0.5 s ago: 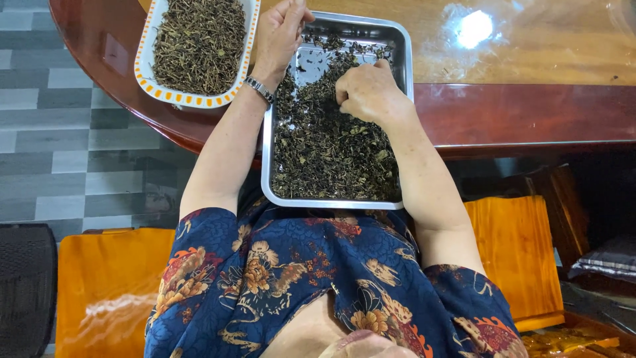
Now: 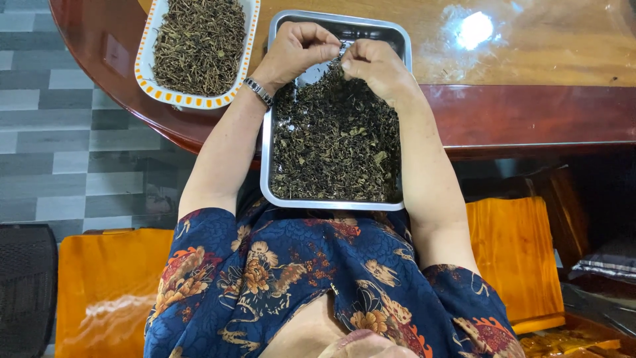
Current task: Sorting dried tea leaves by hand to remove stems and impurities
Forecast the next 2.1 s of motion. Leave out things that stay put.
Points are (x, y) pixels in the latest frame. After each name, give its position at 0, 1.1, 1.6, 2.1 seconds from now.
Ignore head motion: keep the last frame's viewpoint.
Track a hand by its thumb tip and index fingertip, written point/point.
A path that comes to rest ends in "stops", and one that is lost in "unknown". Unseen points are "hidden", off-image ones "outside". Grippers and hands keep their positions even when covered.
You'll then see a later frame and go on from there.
left hand: (340, 51)/(337, 47) (318, 12)/(311, 29) (324, 16)/(319, 22) outside
right hand: (344, 67)/(343, 66) (342, 65)/(342, 59) (387, 50)/(386, 52) (417, 58)/(415, 63)

